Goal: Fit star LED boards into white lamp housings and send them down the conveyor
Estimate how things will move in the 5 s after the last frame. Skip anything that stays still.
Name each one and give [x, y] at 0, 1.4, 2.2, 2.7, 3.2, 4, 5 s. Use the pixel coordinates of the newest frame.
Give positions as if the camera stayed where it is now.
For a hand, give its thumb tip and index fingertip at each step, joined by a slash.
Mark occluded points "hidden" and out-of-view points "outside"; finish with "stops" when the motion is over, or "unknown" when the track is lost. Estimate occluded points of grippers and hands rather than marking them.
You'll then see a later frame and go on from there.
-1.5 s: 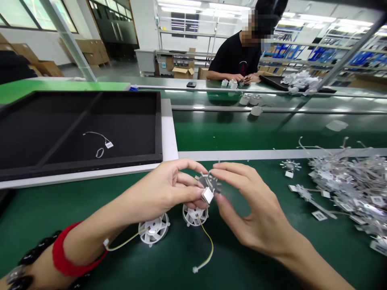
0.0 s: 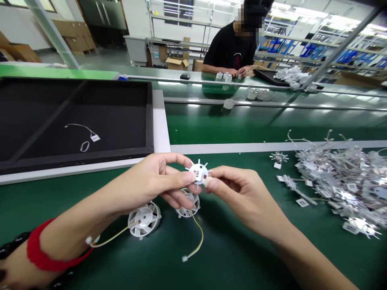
white round lamp housing: [188, 205] [188, 205] [188, 205] [181, 204] [181, 204] [180, 202] [180, 200]
star LED board with wire: [198, 173] [193, 192] [201, 197] [183, 200] [183, 201] [182, 200] [181, 199]
left hand: [211, 179]/[197, 171] [176, 216]/[199, 168] [186, 228]/[193, 182] [177, 208]/[184, 201] [177, 216]/[187, 202] [173, 217]/[183, 199] [178, 204]/[180, 195]
right hand: [194, 182]/[193, 188] [194, 197]/[205, 207] [199, 196]/[211, 207] [192, 200]/[202, 218] [192, 202]/[205, 220] [192, 201]/[204, 218] [200, 202]/[197, 203]

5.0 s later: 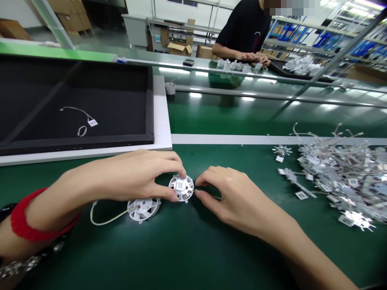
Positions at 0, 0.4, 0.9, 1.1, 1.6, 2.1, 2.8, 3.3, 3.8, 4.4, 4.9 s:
white round lamp housing: [181, 188] [186, 183] [202, 166] stops
white round lamp housing: [143, 207] [143, 204] [175, 178] [175, 176] [171, 177] [176, 175] hidden hidden [169, 187] stops
star LED board with wire: [181, 186] [186, 181] [202, 163] stops
star LED board with wire: [282, 151] [282, 151] [282, 151] [282, 151] [282, 151] [285, 149] [217, 161] [212, 174] [208, 163] [195, 170] [172, 199]
left hand: [178, 191]/[181, 183] [143, 196]/[154, 181] [176, 170]/[187, 170] [176, 170]/[179, 171] [175, 166]/[170, 161] [182, 175]/[181, 165] [210, 178]/[204, 173] [210, 174]/[212, 157] [209, 175]/[210, 158] [167, 183]/[182, 157] [155, 220]/[170, 191]
right hand: [200, 190]/[197, 191] [188, 189]/[181, 178] [180, 198]/[178, 204] [185, 198]/[184, 204] [173, 232]/[178, 212] [281, 148]/[280, 146] [214, 165]/[212, 164] [210, 175]/[209, 170] [213, 177]/[210, 171] [204, 176]/[204, 191] [175, 208]/[188, 222]

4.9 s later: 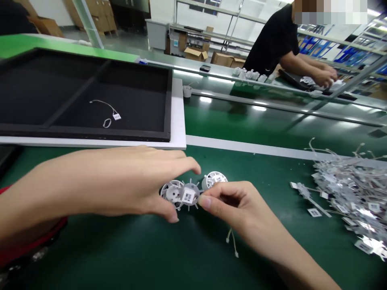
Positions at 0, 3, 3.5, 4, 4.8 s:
white round lamp housing: [173, 194] hidden [175, 199] [178, 195] [187, 187]
star LED board with wire: [190, 195] [177, 197] [177, 198] [179, 188] [188, 181]
right hand: [193, 203]/[203, 219] [198, 200]/[194, 214] [196, 200]/[196, 216] [190, 209]/[187, 188] [203, 199]/[205, 189]

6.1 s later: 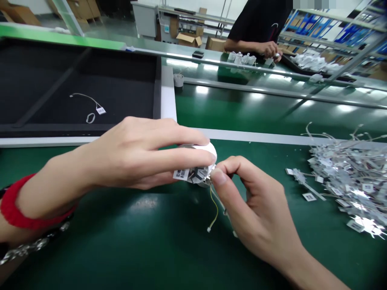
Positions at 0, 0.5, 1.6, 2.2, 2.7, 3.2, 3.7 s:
white round lamp housing: hidden hidden [206, 174] [205, 175] [198, 169] [195, 165] [199, 163]
white round lamp housing: [200, 163] [197, 175] [170, 178] [169, 179] [176, 180] [184, 183] [183, 184]
star LED board with wire: hidden hidden [208, 171] [206, 171] [198, 167] [196, 163] [199, 161]
star LED board with wire: [198, 172] [196, 172] [170, 176] [169, 176] [176, 178] [184, 182] [183, 182]
left hand: [188, 170]/[209, 172] [195, 197]/[220, 167] [164, 190]/[188, 160] [166, 188]/[175, 166] [184, 177]/[181, 174] [192, 178]/[188, 160] [189, 153]/[182, 143]
right hand: [214, 170]/[216, 189] [221, 172]/[227, 190] [206, 176]/[202, 160] [208, 166]/[211, 166] [199, 162]/[199, 162] [174, 203]/[187, 150] [169, 202]/[184, 158]

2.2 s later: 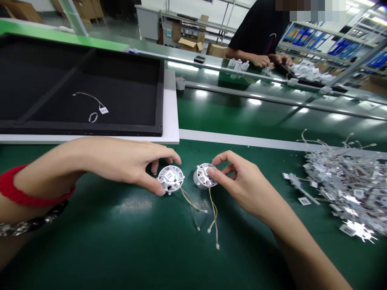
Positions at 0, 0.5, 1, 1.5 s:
white round lamp housing: [206, 176] [198, 171] [196, 166] [199, 164]
white round lamp housing: [171, 180] [177, 181] [185, 185] [183, 185]
star LED board with wire: [206, 173] [198, 169] [196, 165] [199, 163]
star LED board with wire: [171, 177] [177, 179] [185, 183] [183, 183]
left hand: [167, 189]/[176, 167] [186, 178]/[182, 175] [194, 179]/[189, 162] [191, 155]/[183, 145]
right hand: [208, 168]/[211, 168] [200, 164]/[199, 164] [174, 204]/[188, 152] [169, 203]/[185, 159]

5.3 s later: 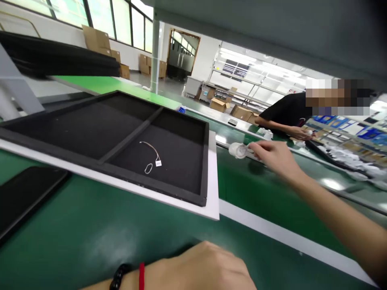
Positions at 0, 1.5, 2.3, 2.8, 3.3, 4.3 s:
white round lamp housing: [240, 151] outside outside outside outside outside
right hand: [252, 138]/[252, 154] outside outside outside outside outside

